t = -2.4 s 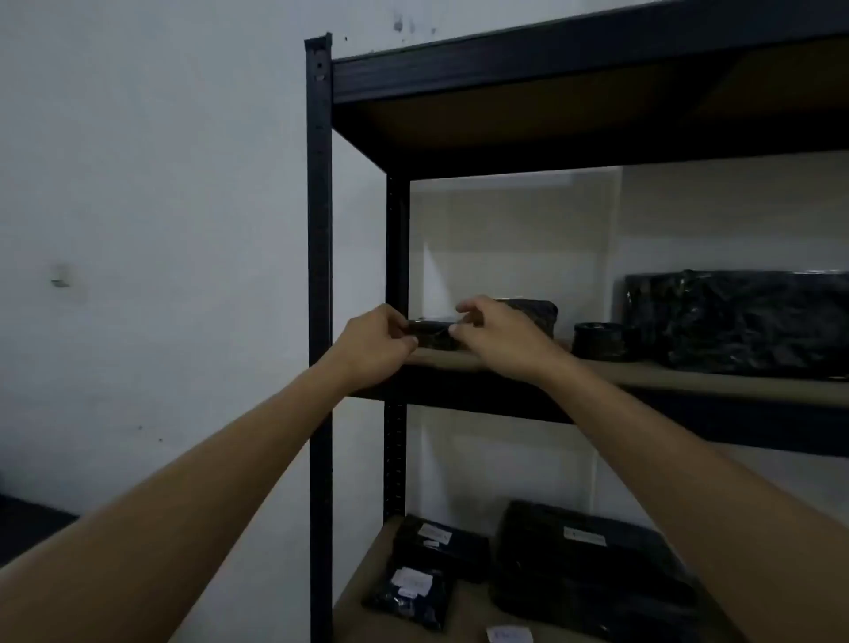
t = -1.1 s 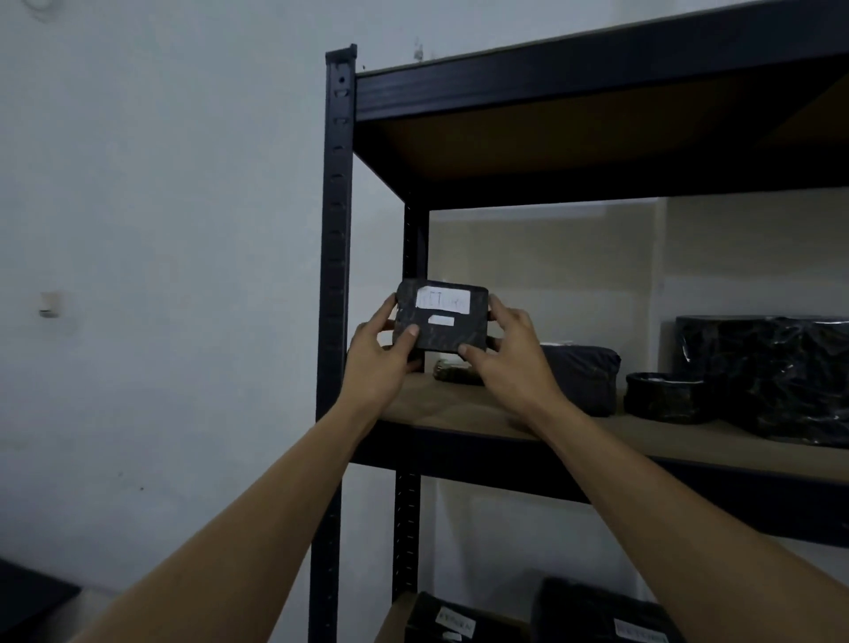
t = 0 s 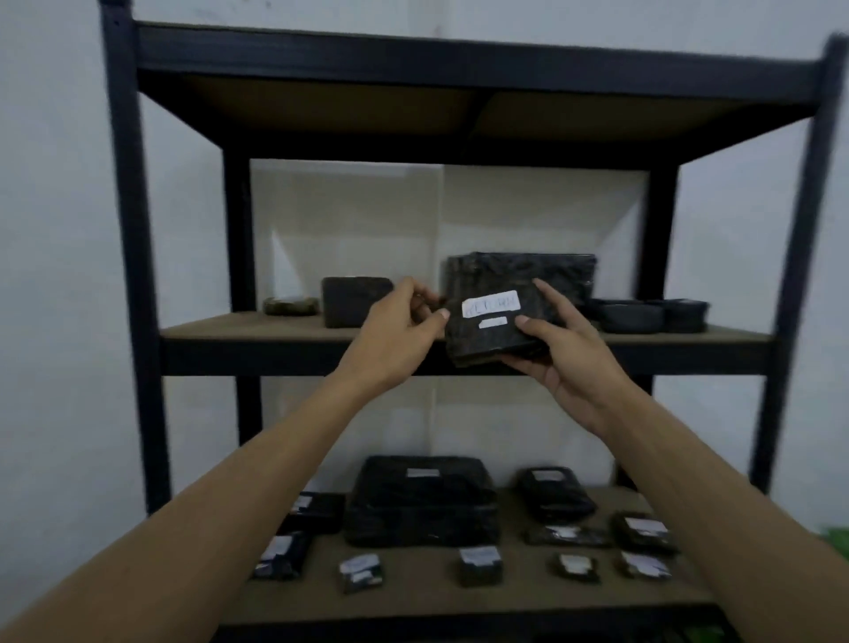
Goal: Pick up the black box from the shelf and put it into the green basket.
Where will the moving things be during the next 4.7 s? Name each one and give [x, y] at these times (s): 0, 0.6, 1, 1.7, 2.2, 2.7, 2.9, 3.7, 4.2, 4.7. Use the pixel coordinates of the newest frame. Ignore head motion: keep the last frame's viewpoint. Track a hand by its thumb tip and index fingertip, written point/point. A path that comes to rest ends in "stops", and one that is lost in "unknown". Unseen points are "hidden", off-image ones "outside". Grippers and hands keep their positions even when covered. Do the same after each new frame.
flat black box with label: [495, 322] outside outside [811, 523] [729, 575] [694, 576] [689, 581] [682, 578] stops
left hand: [446, 308]/[440, 302] outside outside [799, 506]/[791, 497] [711, 553]/[701, 551] [698, 572]/[660, 550] [698, 577]/[658, 550] [714, 574]/[674, 557] [790, 590]/[757, 582] outside
right hand: [520, 324]/[531, 283] outside outside [839, 528]/[827, 511] [749, 576]/[737, 565] [706, 578]/[693, 571] [706, 599]/[697, 583] [733, 593]/[718, 582] [826, 589]/[809, 579] outside

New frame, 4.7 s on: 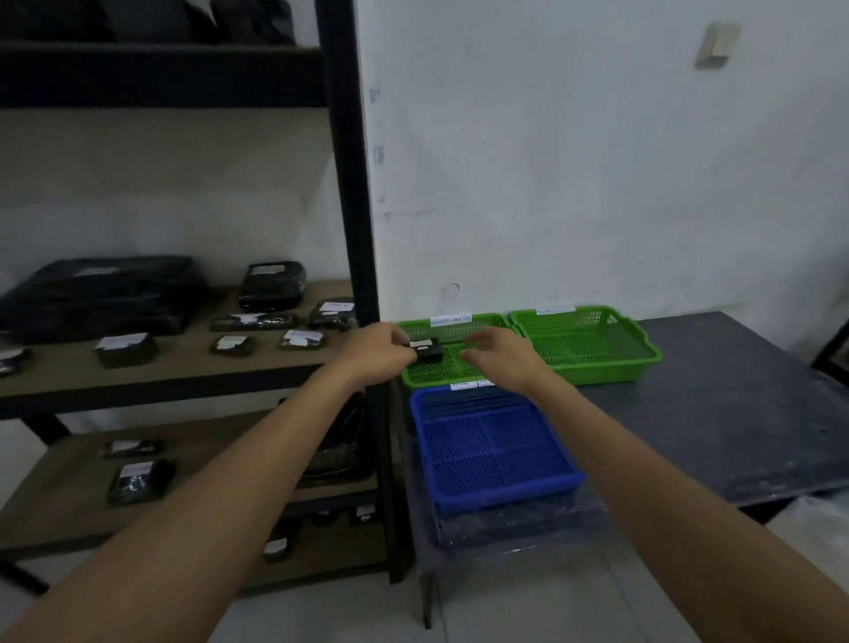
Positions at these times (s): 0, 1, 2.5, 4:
left hand: [414, 353]/[412, 343] outside outside outside
right hand: [459, 351]/[465, 340] outside outside outside

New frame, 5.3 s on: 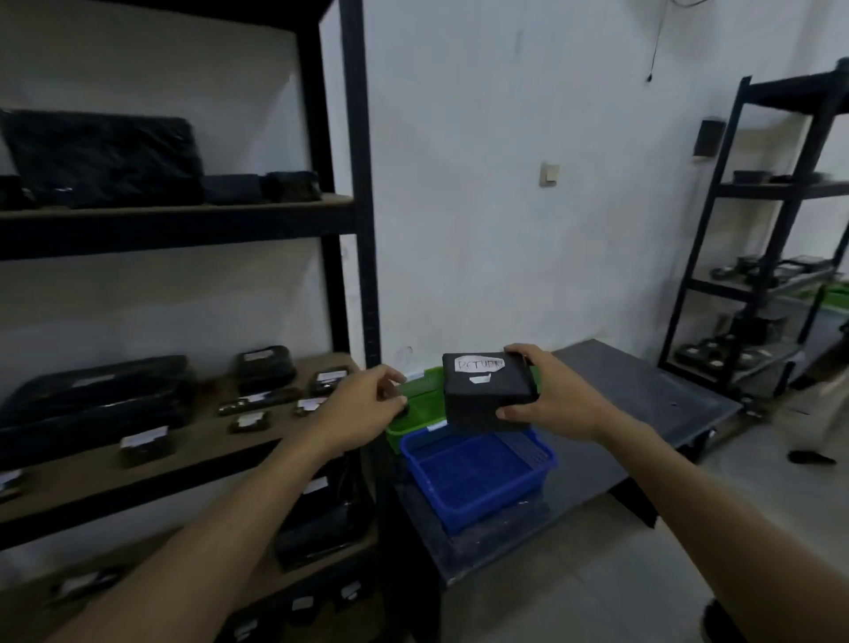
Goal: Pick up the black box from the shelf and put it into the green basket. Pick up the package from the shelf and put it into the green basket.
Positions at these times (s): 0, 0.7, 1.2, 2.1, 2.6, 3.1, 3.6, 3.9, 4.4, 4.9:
tall black box with label: [488, 388] [497, 374] [448, 367] [404, 410] [399, 411] [400, 413] [400, 413] [400, 413] [400, 413] hidden
left hand: [405, 398]/[407, 384] [459, 379]/[458, 373] [419, 388]/[416, 383] [401, 413]/[391, 407] [401, 415]/[387, 410] [417, 408]/[404, 405] [434, 412]/[428, 401] [434, 423]/[423, 409] [351, 483]/[337, 459] outside
right hand: [498, 411]/[505, 348] [505, 392]/[508, 356] [455, 379]/[452, 354] [418, 417]/[417, 399] [415, 418]/[412, 406] [436, 403]/[431, 392] [469, 405]/[463, 388] [479, 417]/[470, 395] [426, 477]/[413, 448] [42, 437]/[33, 395]

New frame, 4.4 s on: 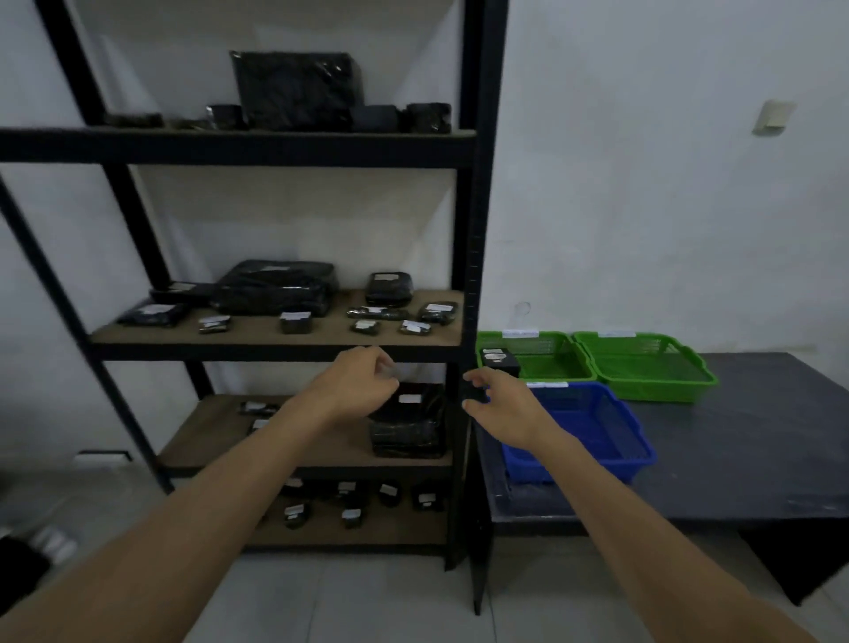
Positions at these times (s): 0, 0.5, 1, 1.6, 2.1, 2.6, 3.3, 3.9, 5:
small olive wrapped package: [134, 121] [134, 121] [134, 121] [134, 121] [134, 121] [115, 102] [99, 58] [154, 136] [595, 336]
left hand: [397, 378]/[396, 358] [113, 274]/[122, 255] outside [71, 108]/[77, 104] [104, 125]/[97, 112] [94, 107]/[89, 99] [66, 60]/[57, 42] [109, 149]/[115, 129] [517, 342]/[523, 327]
right hand: [467, 400]/[466, 375] [212, 275]/[213, 250] [74, 136]/[84, 109] [113, 104]/[121, 84] [137, 120]/[155, 106] [125, 112]/[123, 89] [101, 73]/[104, 38] [154, 151]/[168, 121] [598, 354]/[612, 323]

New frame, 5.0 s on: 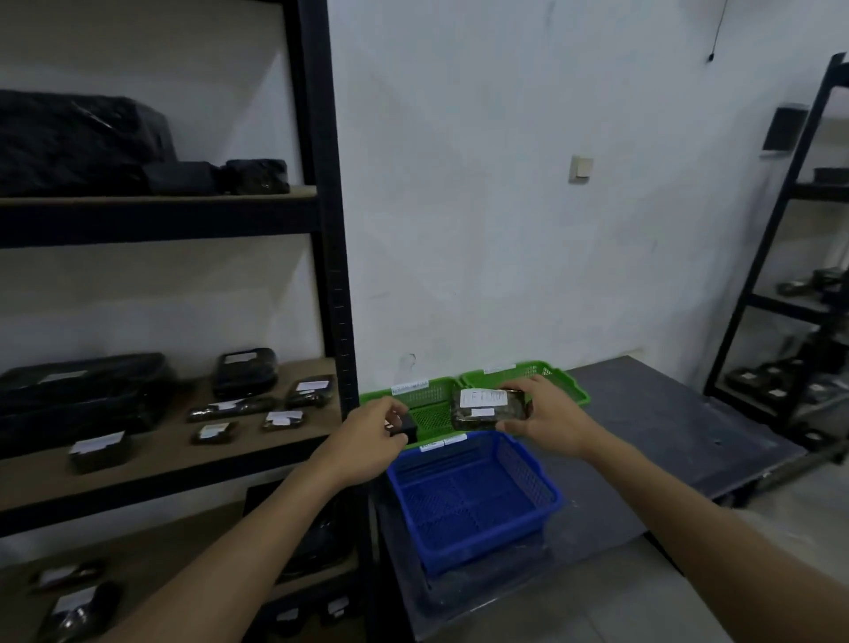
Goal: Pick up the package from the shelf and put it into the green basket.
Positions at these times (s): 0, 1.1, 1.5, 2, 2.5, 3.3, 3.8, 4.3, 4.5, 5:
small olive wrapped package: [488, 407] [427, 411] [421, 427] [417, 445] [401, 451] [401, 445] [401, 445] hidden hidden hidden
left hand: [406, 433]/[409, 411] [396, 423]/[393, 411] [391, 436]/[388, 423] [392, 443]/[385, 425] [392, 443]/[390, 429] [415, 442]/[406, 429] [400, 431]/[388, 415] [149, 406]/[148, 361] outside outside
right hand: [495, 427]/[500, 386] [434, 421]/[425, 408] [435, 433]/[423, 430] [428, 443]/[437, 446] [399, 451]/[412, 455] [440, 428]/[439, 422] [434, 420]/[429, 408] [246, 377]/[241, 354] [87, 346]/[87, 313] outside

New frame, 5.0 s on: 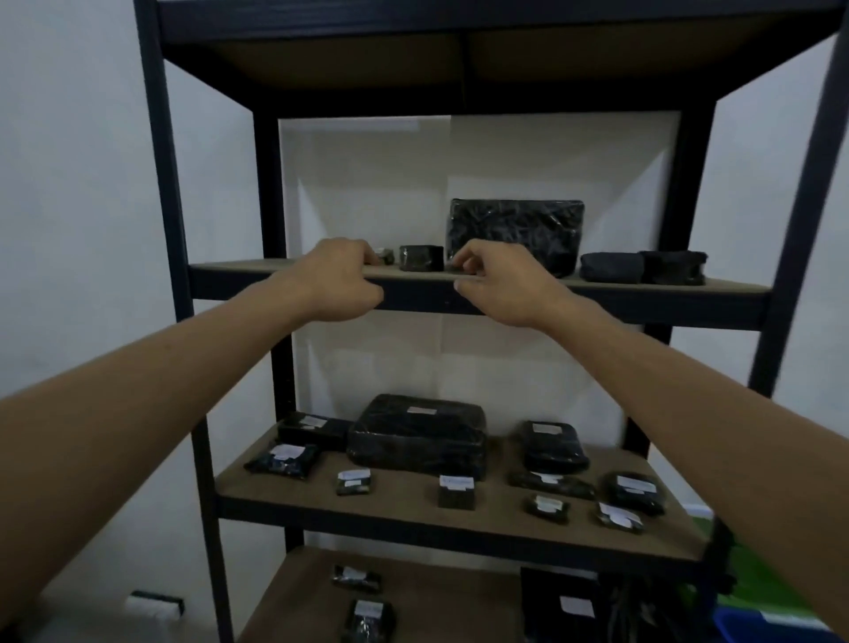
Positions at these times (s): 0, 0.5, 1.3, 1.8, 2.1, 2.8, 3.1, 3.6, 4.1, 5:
small shiny olive wrapped package: [382, 256] [382, 256] [365, 255] [347, 236] [351, 226] [484, 256] [725, 394] outside outside [747, 532]
left hand: [378, 288]/[378, 256] [348, 255]/[343, 235] [324, 261]/[319, 252] [329, 254]/[334, 228] [329, 244]/[333, 218] [449, 279]/[453, 235] [672, 417]/[685, 366] outside outside [747, 537]/[745, 520]
right hand: [456, 280]/[452, 260] [385, 242]/[382, 228] [369, 263]/[385, 254] [357, 249]/[355, 221] [360, 242]/[359, 212] [492, 277]/[499, 232] [754, 424]/[747, 358] outside outside [773, 538]/[755, 516]

